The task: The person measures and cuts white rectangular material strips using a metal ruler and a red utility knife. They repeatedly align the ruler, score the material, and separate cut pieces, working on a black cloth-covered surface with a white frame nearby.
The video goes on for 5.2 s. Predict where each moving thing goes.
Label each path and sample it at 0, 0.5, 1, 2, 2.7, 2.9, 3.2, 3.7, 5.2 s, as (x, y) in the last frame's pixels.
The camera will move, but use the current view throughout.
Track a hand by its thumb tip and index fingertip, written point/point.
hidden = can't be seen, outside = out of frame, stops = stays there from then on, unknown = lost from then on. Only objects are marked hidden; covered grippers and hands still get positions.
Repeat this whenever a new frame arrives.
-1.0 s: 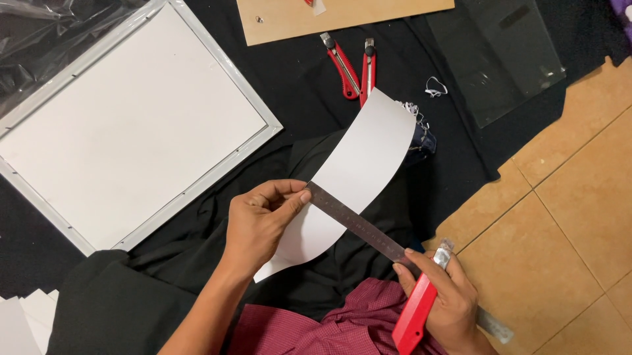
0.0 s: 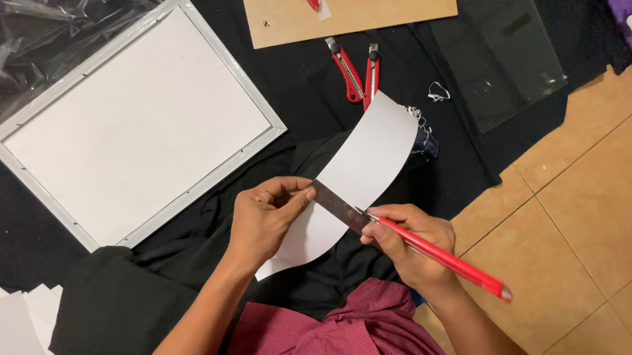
white paper strip: (351, 180) (347, 175) (349, 173) (355, 183) outside outside (512, 7) (487, 18) (495, 19)
metal ruler: (355, 220) (346, 213) (344, 211) (398, 252) (541, 155) (545, 227) (533, 185) (531, 182) (477, 79)
red utility knife: (439, 256) (410, 230) (407, 229) (452, 242) (534, 184) (530, 184) (532, 186) (535, 190) (483, 155)
left hand: (313, 192)/(313, 187) (314, 191)/(311, 184) (314, 190)/(311, 184) (316, 205)/(315, 186) outside outside (495, 40)/(484, 25) (468, 92)/(472, 70) (480, 96)/(485, 56)
right hand: (372, 222)/(372, 211) (355, 197)/(353, 193) (353, 198)/(352, 196) (423, 237)/(423, 211) (530, 190)/(538, 181) (527, 193)/(544, 181) (531, 189)/(545, 181) (532, 188)/(543, 184) (482, 150)/(487, 132)

